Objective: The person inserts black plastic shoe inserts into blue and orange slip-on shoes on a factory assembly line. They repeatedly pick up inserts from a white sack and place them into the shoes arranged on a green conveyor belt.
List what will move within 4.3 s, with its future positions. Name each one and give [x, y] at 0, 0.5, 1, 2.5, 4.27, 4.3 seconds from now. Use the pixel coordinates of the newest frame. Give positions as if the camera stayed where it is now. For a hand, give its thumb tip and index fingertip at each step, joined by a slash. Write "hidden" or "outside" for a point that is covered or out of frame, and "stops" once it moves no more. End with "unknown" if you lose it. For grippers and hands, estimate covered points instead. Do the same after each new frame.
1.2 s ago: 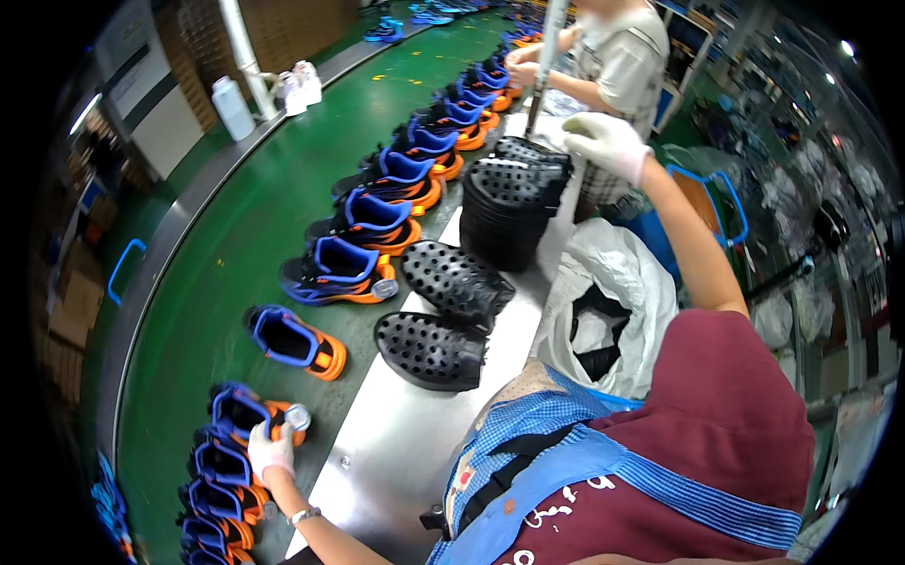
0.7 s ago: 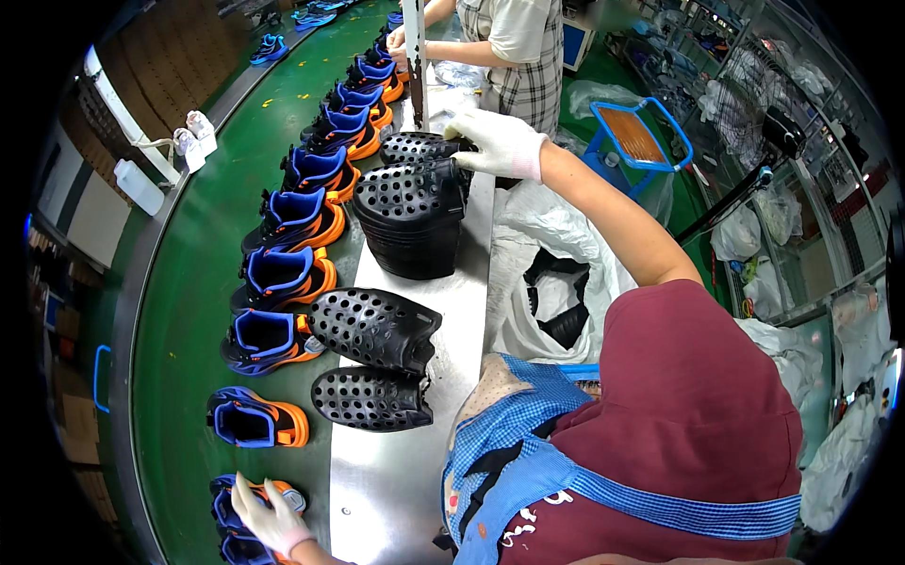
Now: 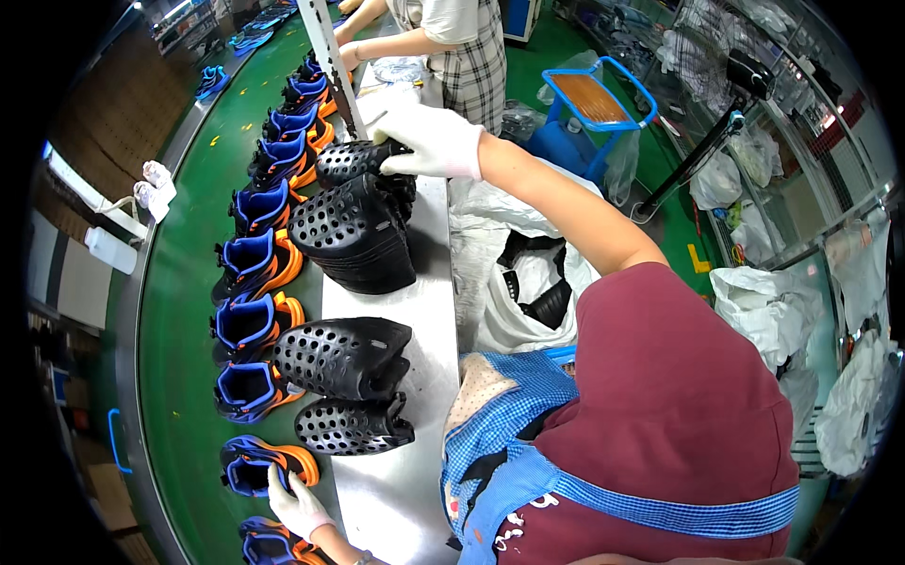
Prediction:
black perforated plastic shoe insert: [359, 160] [344, 150] [348, 161] [323, 129] [260, 508] [261, 506]
blue, black and orange shoe: [267, 466] [266, 472] [267, 478] [270, 491] [260, 494] [260, 494]
left hand: [287, 475]/[272, 467] [302, 482]/[276, 472] [302, 486]/[278, 478] [303, 501]/[278, 498] [297, 473]/[286, 473] [297, 473]/[286, 473]
right hand: [386, 170]/[380, 141] [382, 151]/[382, 122] [388, 144]/[388, 132] [387, 133]/[376, 101] [260, 493]/[255, 458] [259, 493]/[254, 459]

